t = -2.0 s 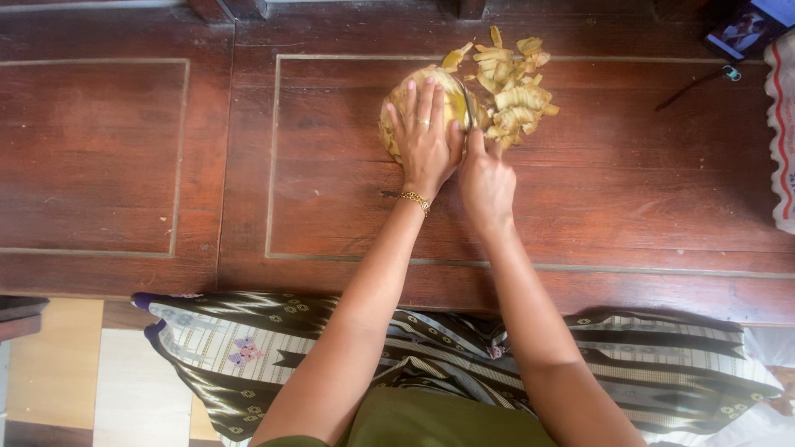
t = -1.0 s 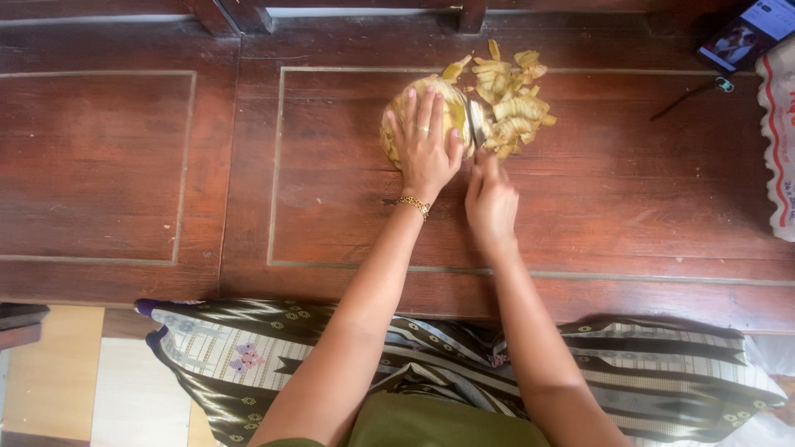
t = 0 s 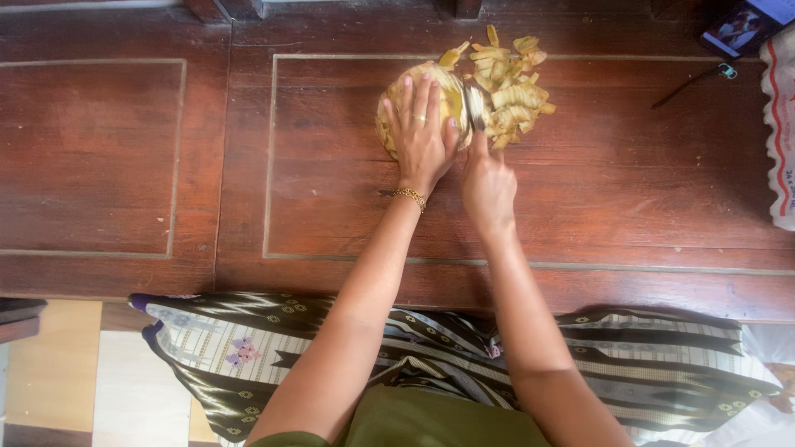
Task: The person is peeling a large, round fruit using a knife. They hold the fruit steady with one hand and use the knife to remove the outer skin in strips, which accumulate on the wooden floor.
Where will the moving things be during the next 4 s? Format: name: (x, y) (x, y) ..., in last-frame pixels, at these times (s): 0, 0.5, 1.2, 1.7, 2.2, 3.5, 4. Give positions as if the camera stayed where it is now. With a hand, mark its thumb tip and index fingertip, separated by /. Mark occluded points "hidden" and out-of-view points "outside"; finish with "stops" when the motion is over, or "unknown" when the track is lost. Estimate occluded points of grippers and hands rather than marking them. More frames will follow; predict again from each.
dark-bladed knife: (472, 123) (474, 131) (478, 128) (469, 107) (471, 115) (478, 129) (480, 133)
right hand: (478, 149)/(480, 140) (479, 161)/(483, 138) (484, 152)/(486, 144) (479, 131)/(483, 116) (480, 134)/(480, 123) (482, 158)/(486, 136) (481, 165)/(488, 149)

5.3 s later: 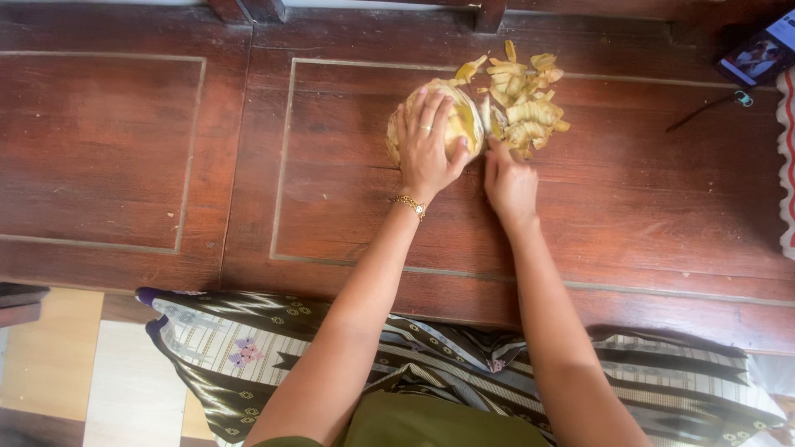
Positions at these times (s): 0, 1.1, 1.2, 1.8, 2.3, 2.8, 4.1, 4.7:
large round pale yellow fruit: (435, 127) (437, 137) (438, 142) stops
dark-bladed knife: (488, 134) (490, 143) (488, 141) (465, 121) (465, 118) (474, 121) (490, 157) (483, 145)
left hand: (464, 135)/(446, 99) (453, 123)/(442, 99) (453, 128)/(441, 106) (455, 132)/(438, 102) (451, 129)/(435, 100) (455, 131)/(438, 102) (455, 136)/(439, 106) (453, 135)/(428, 105)
right hand: (496, 148)/(493, 138) (497, 162)/(497, 149) (497, 166)/(497, 153) (482, 148)/(478, 130) (469, 142)/(478, 143) (482, 152)/(485, 142) (497, 177)/(501, 161) (495, 171)/(502, 159)

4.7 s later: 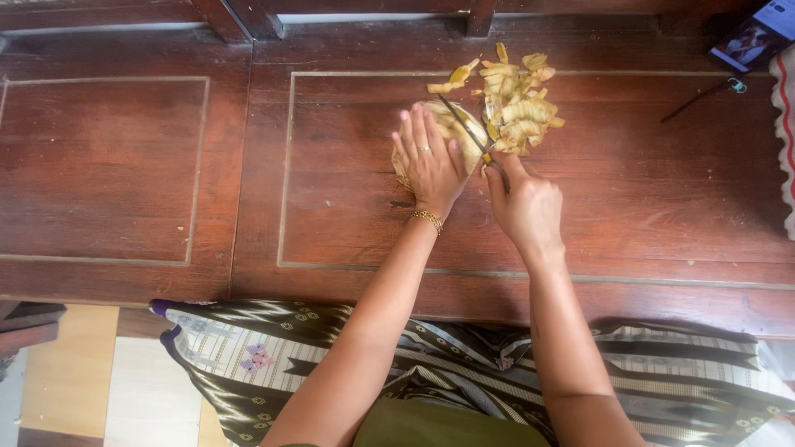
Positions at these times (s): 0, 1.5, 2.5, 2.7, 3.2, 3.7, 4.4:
dark-bladed knife: (478, 144) (482, 140) (475, 132) (454, 110) (484, 135) (488, 130) (470, 151)
left hand: (450, 137)/(424, 108) (450, 135)/(421, 107) (450, 135)/(424, 109) (452, 134)/(423, 109) (450, 134)/(424, 108) (490, 152)/(428, 111) (452, 136)/(425, 105)
right hand: (491, 168)/(497, 156) (497, 157)/(502, 161) (495, 143)/(498, 148) (459, 125)/(467, 121) (497, 154)/(501, 158) (499, 145)/(502, 141) (480, 172)/(487, 162)

